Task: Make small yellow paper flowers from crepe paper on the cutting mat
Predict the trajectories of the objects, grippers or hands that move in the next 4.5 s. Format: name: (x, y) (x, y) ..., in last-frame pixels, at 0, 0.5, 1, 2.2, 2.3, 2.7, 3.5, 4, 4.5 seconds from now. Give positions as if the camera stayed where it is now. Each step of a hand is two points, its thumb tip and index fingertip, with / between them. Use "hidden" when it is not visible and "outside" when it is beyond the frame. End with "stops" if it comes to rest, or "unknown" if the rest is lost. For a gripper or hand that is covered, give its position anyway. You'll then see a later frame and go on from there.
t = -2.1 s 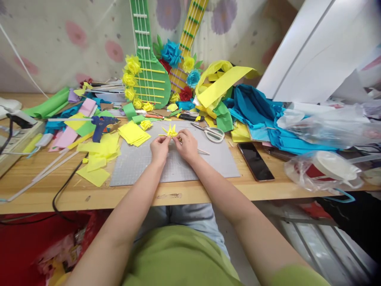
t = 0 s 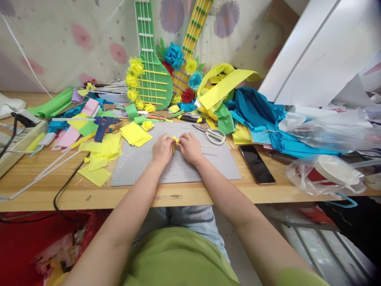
left hand: (173, 143)/(176, 144) (175, 144)/(173, 141) (171, 141)/(171, 143) (160, 143)/(162, 138) (164, 147)/(166, 141) (173, 146)/(172, 143) (172, 143)/(168, 137) (173, 144)/(175, 137) (172, 142)/(174, 137)
right hand: (178, 144)/(177, 145) (179, 141)/(179, 142) (179, 142)/(177, 141) (179, 145)/(181, 144) (181, 144)/(181, 143) (183, 138)/(182, 138) (175, 146)/(174, 141) stops

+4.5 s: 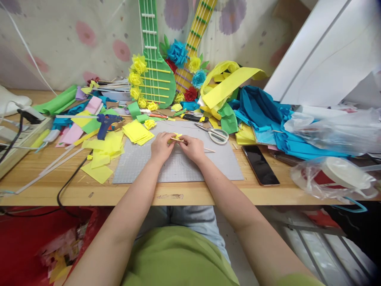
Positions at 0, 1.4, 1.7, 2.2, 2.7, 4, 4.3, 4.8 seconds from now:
thin wooden stick: (205, 149) (205, 148) (205, 148) (205, 148) (205, 148) (202, 138) (202, 140) (203, 142)

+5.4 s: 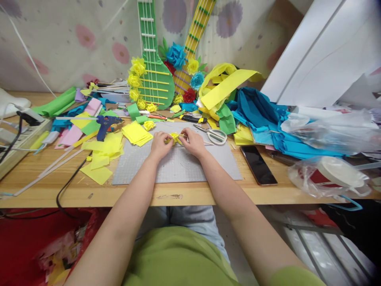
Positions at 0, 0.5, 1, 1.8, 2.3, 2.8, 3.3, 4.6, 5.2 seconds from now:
right hand: (180, 137)/(181, 135) (178, 139)/(179, 140) (174, 139)/(179, 143) (176, 139)/(178, 139) (174, 139)/(178, 141) (175, 141)/(178, 140) (175, 140)/(180, 141) (175, 141)/(174, 139) (177, 140)/(175, 141)

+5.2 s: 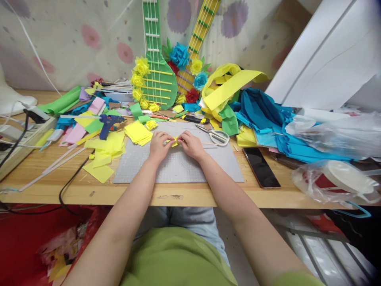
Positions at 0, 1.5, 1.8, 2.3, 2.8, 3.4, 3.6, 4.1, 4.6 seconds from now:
small yellow crepe paper flower: (175, 141) (173, 137) stops

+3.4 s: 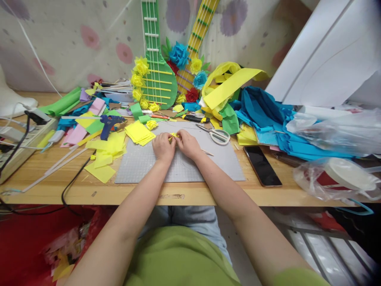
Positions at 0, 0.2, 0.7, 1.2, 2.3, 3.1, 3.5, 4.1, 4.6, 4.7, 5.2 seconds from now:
thin wooden stick: (202, 150) (201, 148) (203, 145) (203, 145) (203, 144) stops

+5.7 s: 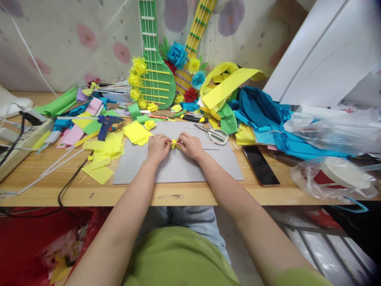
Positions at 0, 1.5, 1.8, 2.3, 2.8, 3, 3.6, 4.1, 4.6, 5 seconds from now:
small yellow crepe paper flower: (174, 143) (171, 135) (171, 135) (171, 137) (167, 136) (167, 135) (168, 137) (172, 135) stops
left hand: (172, 143)/(171, 144) (173, 139)/(173, 140) (172, 139)/(171, 139) (170, 141)/(170, 142) (163, 137)/(163, 138) (162, 136)/(163, 135) (159, 139)/(158, 133) (165, 142)/(163, 140) (176, 145)/(169, 139) (173, 141)/(167, 136)
right hand: (178, 143)/(177, 143) (176, 138)/(177, 139) (175, 139)/(176, 140) (174, 141)/(175, 142) (178, 140)/(177, 138) (180, 139)/(181, 136) (178, 141)/(180, 141) stops

